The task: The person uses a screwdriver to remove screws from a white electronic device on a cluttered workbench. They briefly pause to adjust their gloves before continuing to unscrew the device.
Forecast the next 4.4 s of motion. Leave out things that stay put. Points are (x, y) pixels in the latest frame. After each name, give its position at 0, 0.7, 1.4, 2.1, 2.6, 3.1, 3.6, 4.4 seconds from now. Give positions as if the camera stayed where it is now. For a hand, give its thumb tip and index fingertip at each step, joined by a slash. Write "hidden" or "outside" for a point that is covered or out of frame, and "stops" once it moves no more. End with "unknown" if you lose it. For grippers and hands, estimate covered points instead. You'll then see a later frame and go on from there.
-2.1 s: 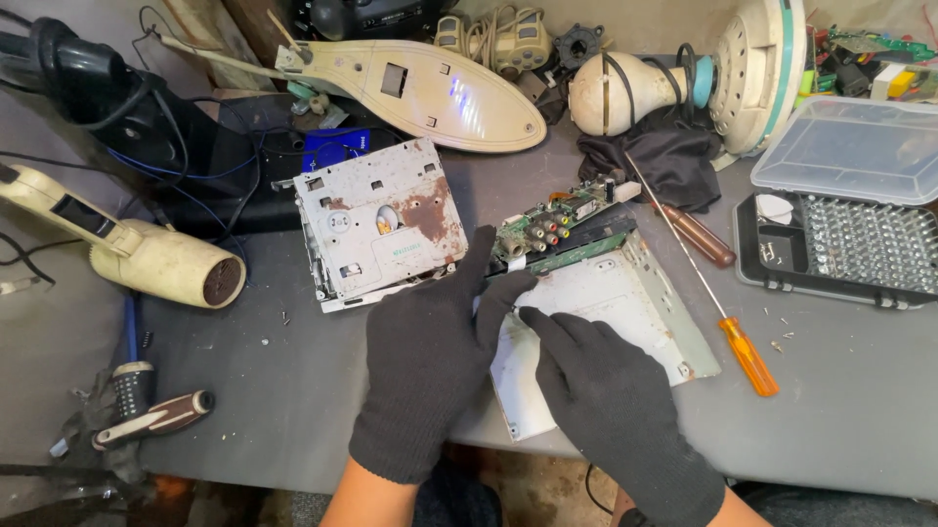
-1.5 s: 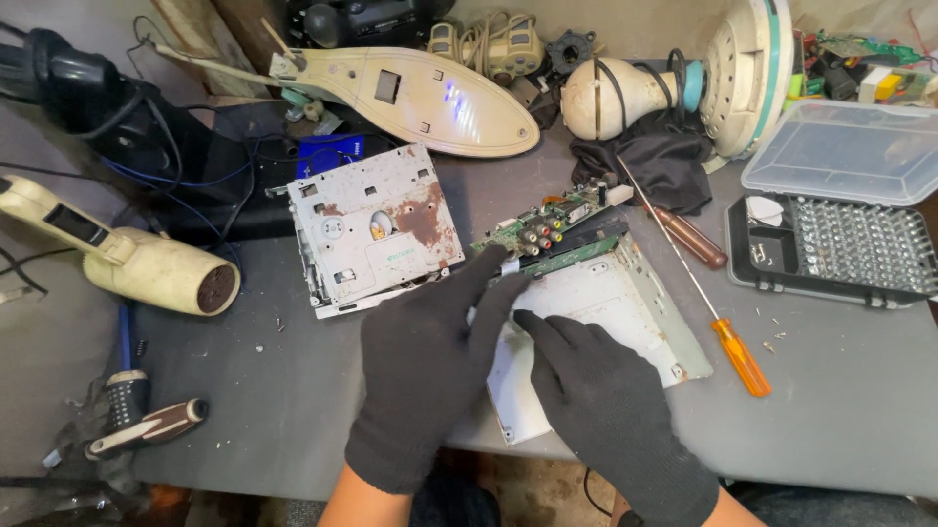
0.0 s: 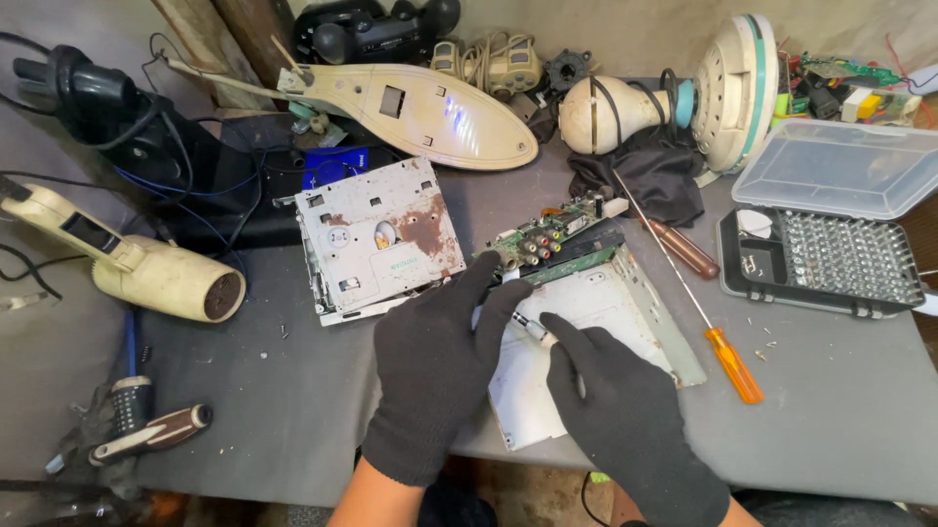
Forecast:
white and black precision screwdriver: (545, 338) (583, 338) (582, 351) (596, 340) (539, 369) (556, 358) (596, 337) (527, 364)
left hand: (517, 290)/(498, 266) (505, 259)/(498, 232) (512, 287)/(510, 237) (505, 285)/(500, 240) (454, 264)/(470, 238) (466, 269)/(471, 244) (484, 272)/(479, 244) (413, 259)/(457, 234)
right hand: (558, 354)/(543, 317) (600, 367)/(587, 315) (602, 369)/(591, 334) (611, 373)/(605, 331) (562, 404)/(547, 360) (575, 390)/(563, 351) (614, 370)/(600, 335) (548, 396)/(534, 355)

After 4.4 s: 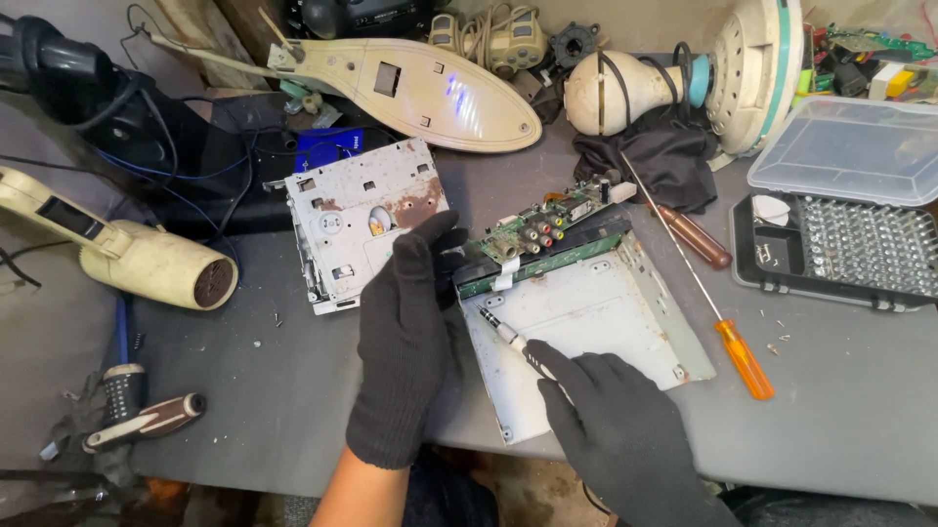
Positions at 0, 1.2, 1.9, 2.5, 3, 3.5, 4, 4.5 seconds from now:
white and black precision screwdriver: (528, 353) (527, 343) (526, 330) (552, 334) (579, 327) (594, 326) (577, 335) (560, 336)
left hand: (406, 243)/(455, 217) (435, 249)/(462, 226) (440, 249)/(465, 237) (498, 278)/(487, 257) (543, 316)/(490, 241) (506, 287)/(487, 244) (474, 257)/(483, 248) (475, 263)/(473, 246)
right hand: (549, 386)/(535, 344) (544, 377)/(528, 333) (544, 366)/(531, 319) (574, 358)/(560, 319) (603, 355)/(592, 322) (617, 356)/(606, 314) (600, 363)/(584, 324) (583, 357)/(564, 324)

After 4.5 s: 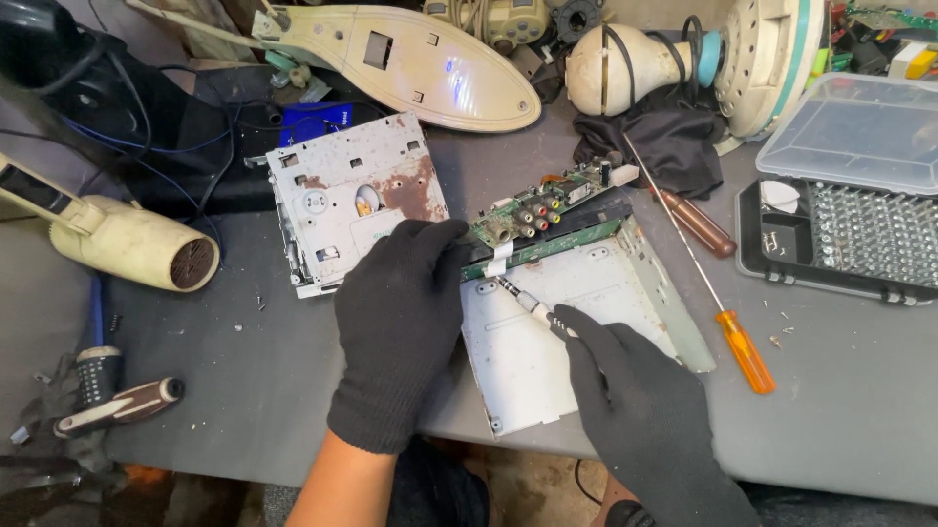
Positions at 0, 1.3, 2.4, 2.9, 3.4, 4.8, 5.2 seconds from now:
white and black precision screwdriver: (554, 324) (563, 316) (543, 314) (565, 326) (551, 316) (521, 321) (567, 321)
left hand: (466, 245)/(465, 226) (483, 273)/(492, 259) (481, 262)/(486, 242) (482, 251)/(482, 240) (458, 252)/(472, 231) (439, 250)/(453, 219) (459, 239)/(458, 222)
right hand: (578, 346)/(559, 311) (591, 344)/(573, 304) (568, 362)/(553, 315) (593, 343)/(572, 319) (581, 347)/(564, 309) (547, 351)/(530, 315) (594, 343)/(578, 314)

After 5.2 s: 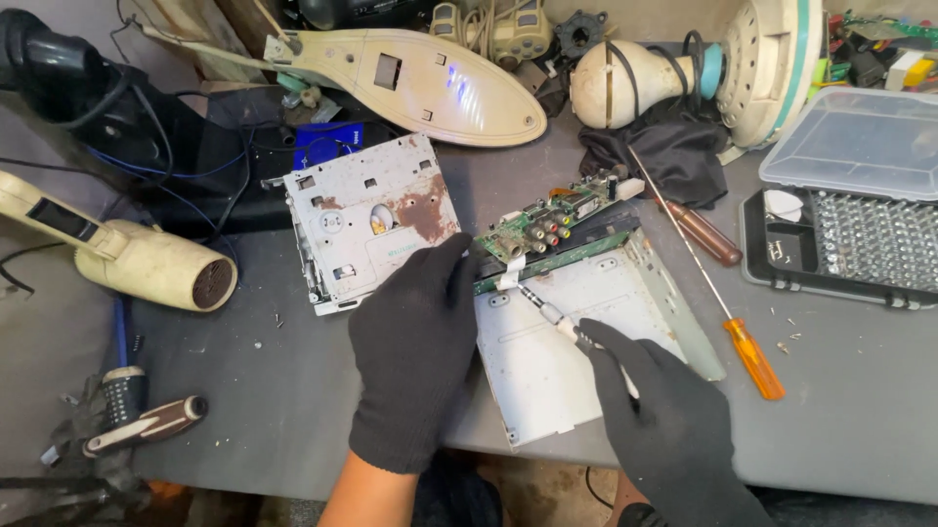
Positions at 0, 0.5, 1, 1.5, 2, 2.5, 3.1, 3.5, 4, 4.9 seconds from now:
white and black precision screwdriver: (577, 337) (684, 327) (727, 296) (632, 325) (682, 305) (673, 305) (667, 304) (673, 303) (660, 300) (663, 299)
left hand: (472, 261)/(469, 244) (497, 253)/(496, 228) (524, 257)/(518, 221) (537, 263)/(526, 221) (544, 267)/(523, 223) (549, 270)/(523, 223) (550, 269)/(524, 221) (547, 268)/(526, 222) (553, 277)/(523, 222) (582, 250)/(603, 212)
right hand: (604, 358)/(588, 329) (692, 349)/(699, 313) (730, 346)/(742, 284) (642, 371)/(655, 324) (692, 334)/(703, 297) (673, 322)/(684, 300) (669, 317)/(675, 299) (666, 317)/(681, 295) (661, 318)/(667, 290) (667, 313)/(673, 287)

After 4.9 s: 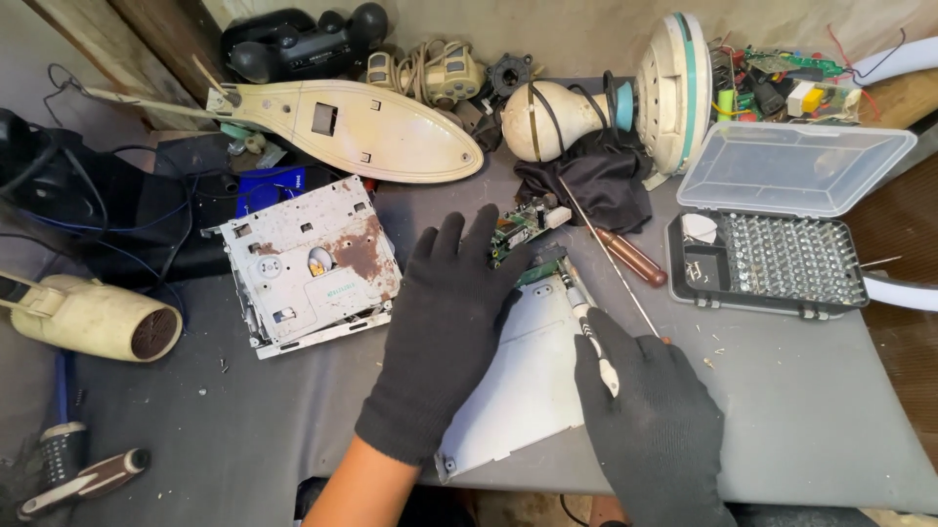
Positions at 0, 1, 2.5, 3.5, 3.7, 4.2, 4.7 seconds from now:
left hand: (507, 281)/(523, 245) (491, 278)/(513, 254) stops
right hand: (591, 337)/(593, 312) (589, 344)/(577, 320) (595, 326)/(585, 303) (584, 334)/(589, 304) (577, 339)/(582, 307) (578, 339)/(581, 305) (577, 336)/(574, 311)

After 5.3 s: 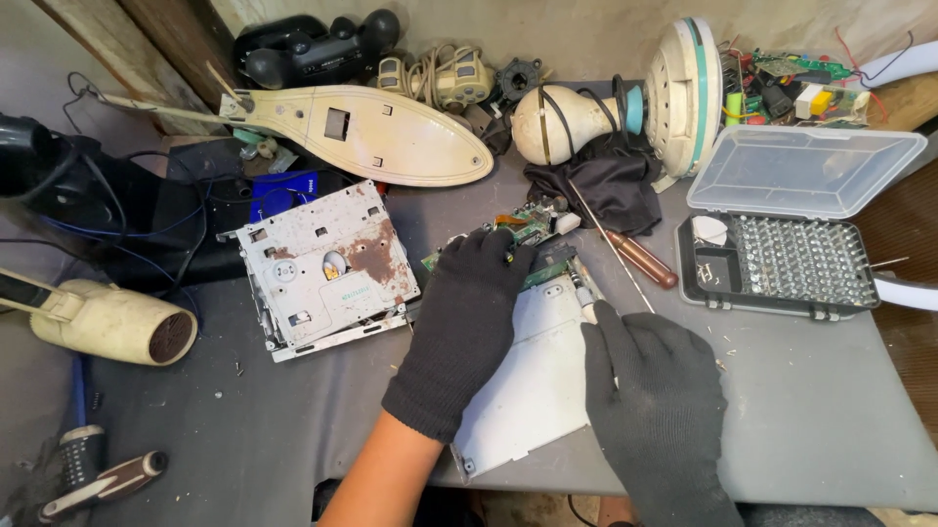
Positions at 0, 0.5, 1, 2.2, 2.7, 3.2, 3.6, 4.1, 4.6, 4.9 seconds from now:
right hand: (592, 323)/(601, 305) (597, 326)/(598, 308) (591, 329)/(601, 305) (614, 343)/(583, 325) (593, 329)/(597, 304) (596, 337)/(592, 309) (607, 318)/(603, 301) (604, 340)/(586, 310) (612, 312)/(618, 300) (621, 330)/(607, 306)

